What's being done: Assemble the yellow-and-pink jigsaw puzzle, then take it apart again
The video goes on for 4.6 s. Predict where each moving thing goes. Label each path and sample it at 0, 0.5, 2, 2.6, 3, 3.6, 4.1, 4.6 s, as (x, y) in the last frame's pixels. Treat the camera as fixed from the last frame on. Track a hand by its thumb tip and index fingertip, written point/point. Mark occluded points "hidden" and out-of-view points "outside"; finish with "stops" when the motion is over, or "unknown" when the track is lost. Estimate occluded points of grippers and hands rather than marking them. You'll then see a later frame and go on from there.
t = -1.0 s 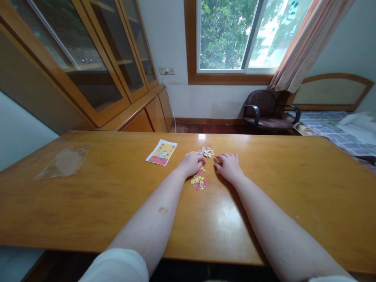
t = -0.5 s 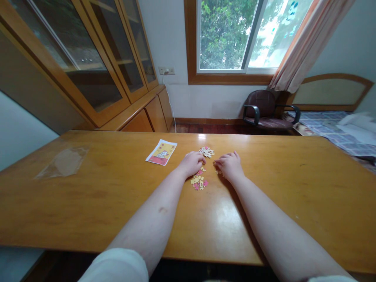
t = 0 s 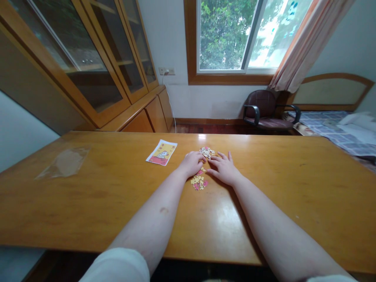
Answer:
right hand: (206, 170)/(207, 162) (212, 165)/(212, 164) (212, 166)/(216, 155) (220, 153)/(221, 147) (218, 155)/(216, 156) (216, 157)/(214, 154) (221, 154)/(217, 153) (212, 160)/(208, 154)

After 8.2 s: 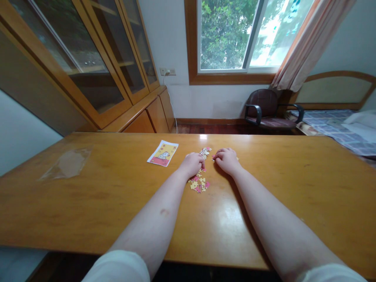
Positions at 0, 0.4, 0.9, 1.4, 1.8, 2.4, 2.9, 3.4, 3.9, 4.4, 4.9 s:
left hand: (200, 163)/(205, 168) (197, 160)/(203, 156) (199, 161)/(206, 159) (204, 162)/(205, 162) (204, 161)/(205, 162) (204, 163)/(206, 159) (202, 161)/(204, 161) (201, 160)/(203, 160) (202, 161)/(204, 161) (202, 160)/(202, 154) (202, 160)/(203, 155)
right hand: (217, 158)/(213, 159) (220, 156)/(216, 157) (211, 164)/(203, 159) (212, 162)/(206, 160) (210, 162)/(209, 162) (212, 160)/(210, 160) (208, 161)/(209, 164) (209, 164)/(207, 165) (215, 158)/(211, 159) (214, 157)/(212, 159) (208, 164)/(205, 160)

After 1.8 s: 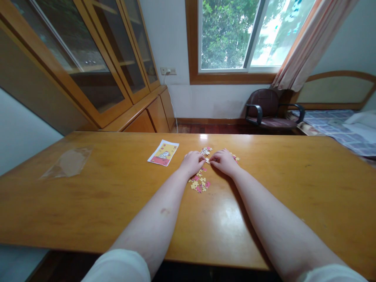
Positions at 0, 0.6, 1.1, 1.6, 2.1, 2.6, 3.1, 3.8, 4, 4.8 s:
left hand: (204, 161)/(205, 162) (204, 162)/(206, 159) (203, 161)/(204, 161) (202, 159)/(203, 159) (202, 161)/(205, 160) (202, 160)/(203, 154) (202, 160)/(203, 154) (203, 161)/(209, 159) (202, 161)/(206, 164) (197, 159)/(202, 156)
right hand: (210, 162)/(210, 162) (212, 159)/(211, 159) (209, 161)/(210, 163) (210, 164)/(207, 165) (216, 158)/(212, 158) (214, 157)/(213, 159) (208, 164)/(206, 160) (213, 157)/(211, 155) (206, 166)/(204, 154) (209, 163)/(206, 163)

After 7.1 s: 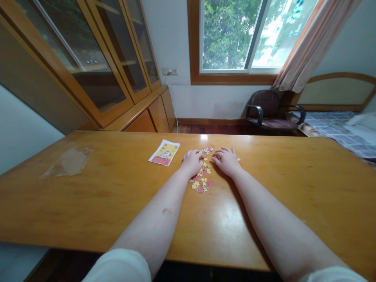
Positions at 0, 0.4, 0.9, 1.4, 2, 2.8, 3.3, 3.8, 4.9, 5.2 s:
left hand: (200, 160)/(204, 158) (199, 160)/(201, 151) (198, 159)/(198, 151) (197, 159)/(199, 152) (201, 161)/(203, 154) (203, 159)/(201, 151) (199, 158)/(202, 157) (199, 158)/(202, 158) (199, 159)/(204, 158) (201, 160)/(206, 158)
right hand: (212, 158)/(212, 157) (208, 162)/(210, 150) (209, 161)/(208, 153) (211, 160)/(210, 157) (209, 162)/(208, 154) (210, 158)/(211, 156) (209, 159)/(210, 156) (206, 164)/(206, 156) (208, 162)/(207, 162) (207, 162)/(206, 157)

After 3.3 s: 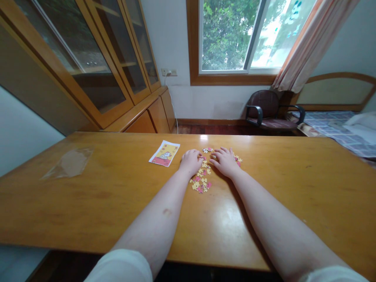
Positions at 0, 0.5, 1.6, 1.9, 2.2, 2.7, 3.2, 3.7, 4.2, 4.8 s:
left hand: (199, 158)/(202, 158) (199, 158)/(202, 158) (200, 159)/(204, 158) (201, 161)/(206, 158) (206, 163)/(210, 164) (209, 170)/(211, 172) (207, 164)/(207, 159) (205, 162)/(206, 158) stops
right hand: (209, 160)/(210, 156) (206, 165)/(206, 157) (208, 162)/(208, 162) (208, 162)/(207, 157) (213, 156)/(213, 157) (215, 158)/(216, 152) (209, 162)/(210, 151) (210, 161)/(214, 149) (205, 163)/(207, 151) (211, 160)/(210, 159)

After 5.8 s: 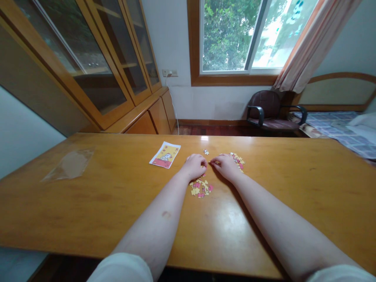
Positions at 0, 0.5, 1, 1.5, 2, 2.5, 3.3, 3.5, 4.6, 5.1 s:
left hand: (205, 167)/(206, 167) (202, 162)/(206, 161) (203, 163)/(207, 166) (202, 162)/(207, 164) (203, 162)/(207, 163) (204, 162)/(207, 163) (208, 168)/(214, 162) (207, 164)/(210, 163) (200, 158)/(203, 156) (206, 164)/(208, 163)
right hand: (212, 162)/(211, 163) (216, 160)/(214, 159) (212, 165)/(211, 164) (221, 158)/(218, 157) (217, 159)/(217, 160) (217, 158)/(217, 159) (218, 159)/(217, 161) (218, 158)/(217, 160) (208, 156)/(207, 153) (225, 157)/(228, 154)

